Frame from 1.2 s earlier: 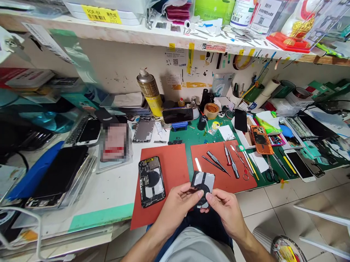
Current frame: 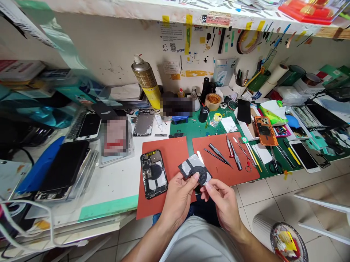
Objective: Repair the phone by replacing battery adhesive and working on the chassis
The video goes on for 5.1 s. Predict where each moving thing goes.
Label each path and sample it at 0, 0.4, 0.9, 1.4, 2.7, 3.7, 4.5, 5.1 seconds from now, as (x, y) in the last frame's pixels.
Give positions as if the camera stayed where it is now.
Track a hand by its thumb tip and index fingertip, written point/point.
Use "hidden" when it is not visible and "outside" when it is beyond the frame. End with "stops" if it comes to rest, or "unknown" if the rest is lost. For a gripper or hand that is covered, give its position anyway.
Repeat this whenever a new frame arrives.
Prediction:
black L-shaped phone battery: (195, 172) (194, 172) (193, 171) (192, 171) (196, 181) (193, 172) stops
left hand: (203, 173)/(200, 171) (200, 176)/(197, 173) (199, 176)/(196, 171) (198, 175)/(195, 170) (200, 186)/(205, 178) (186, 189)/(198, 181) (182, 195)/(198, 181) (185, 192)/(200, 186)

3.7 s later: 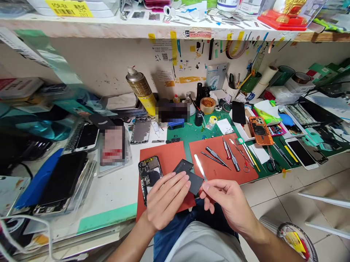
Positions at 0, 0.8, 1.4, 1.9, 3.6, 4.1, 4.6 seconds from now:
black L-shaped phone battery: (189, 176) (188, 175) (187, 175) (186, 176) (195, 188) (208, 197) (221, 205)
left hand: (182, 194)/(194, 185) (178, 201)/(194, 185) (183, 197)/(197, 190) (180, 196)/(188, 185) (194, 184)/(188, 180) unknown
right hand: (202, 183)/(198, 195) (201, 181)/(199, 194) (200, 182)/(200, 192) (203, 188)/(200, 190) (273, 184)/(273, 180) (322, 233)/(328, 235) (313, 223)/(318, 226)

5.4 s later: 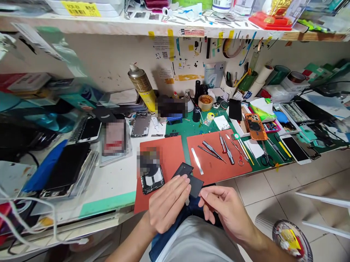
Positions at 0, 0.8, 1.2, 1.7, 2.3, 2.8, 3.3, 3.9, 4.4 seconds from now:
black L-shaped phone battery: (189, 179) (187, 176) (188, 176) (186, 175) (190, 176) (194, 176) (191, 185) (191, 189) (194, 189)
left hand: (182, 199)/(192, 189) (184, 201)/(192, 188) (183, 200)/(191, 187) (185, 195)/(192, 186) (184, 191)/(192, 183) (185, 186)/(193, 181) (195, 186)/(199, 186) (197, 189)/(200, 188) (199, 187)/(201, 191)
right hand: (201, 190)/(197, 205) (200, 186)/(198, 200) (201, 185)/(198, 199) (200, 184)/(197, 197) (200, 187)/(199, 191) (201, 182)/(200, 192) (206, 180)/(200, 180) (209, 180)/(205, 186) (210, 179)/(206, 183)

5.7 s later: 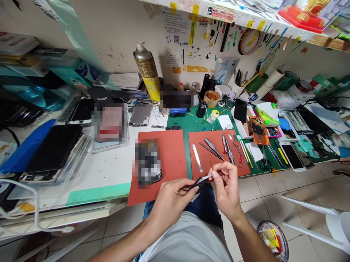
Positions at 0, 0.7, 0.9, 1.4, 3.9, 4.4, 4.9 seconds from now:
black L-shaped phone battery: (196, 184) (195, 183) (195, 182) (194, 183) (214, 185) (203, 191) (206, 192)
wide white adhesive strip: hidden hidden hidden hidden (214, 192) (207, 197) hidden
left hand: (199, 188)/(199, 191) (199, 186)/(198, 190) (198, 187)/(198, 190) (197, 186)/(196, 189) (209, 178)/(204, 179) (181, 187)/(188, 178) (198, 192)/(207, 189)
right hand: (215, 172)/(217, 170) (219, 172)/(222, 172) (220, 172)/(224, 173) (227, 170)/(232, 172) (256, 214)/(248, 209) (210, 197)/(203, 195) (215, 197)/(212, 193)

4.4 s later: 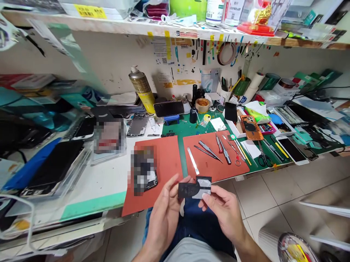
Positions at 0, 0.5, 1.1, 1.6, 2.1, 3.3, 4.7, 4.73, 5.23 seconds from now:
black L-shaped phone battery: (196, 188) (198, 188) (196, 187) (195, 186) (195, 190) (196, 192) (193, 194) stops
wide white adhesive strip: (201, 194) hidden hidden (199, 187) (201, 187) (203, 186) (211, 178) (211, 178) (226, 174)
left hand: (172, 185)/(181, 177) (190, 189)/(200, 185) (185, 191)/(193, 185) (187, 192)/(191, 190) (194, 186)/(192, 197) (202, 201)/(194, 180) (199, 204)/(195, 186) (199, 204)/(195, 186) (196, 204)/(191, 185)
right hand: (203, 194)/(198, 194) (207, 192)/(203, 188) (212, 187)/(204, 190) (213, 186)/(206, 190) (207, 179)/(203, 178) (212, 182)/(201, 178) (229, 166)/(220, 164) (230, 165)/(222, 163) (254, 151)/(252, 149)

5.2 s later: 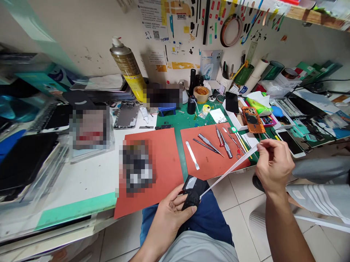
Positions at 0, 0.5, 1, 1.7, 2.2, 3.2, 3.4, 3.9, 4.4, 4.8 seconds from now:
black L-shaped phone battery: (192, 193) (190, 193) (187, 190) (188, 187) (188, 186) (187, 191) stops
wide white adhesive strip: (230, 170) (282, 147) hidden hidden hidden hidden hidden hidden hidden hidden
left hand: (199, 204)/(191, 182) (197, 205)/(189, 182) (192, 204)/(186, 181) (192, 200)/(186, 178) (194, 199)/(188, 178) (192, 197)/(195, 185) stops
right hand: (260, 146)/(258, 144) (280, 150)/(285, 137) (224, 162)/(221, 156) (218, 116)/(214, 115) (205, 104)/(207, 103) (203, 186)/(197, 189) (204, 188)/(199, 192) stops

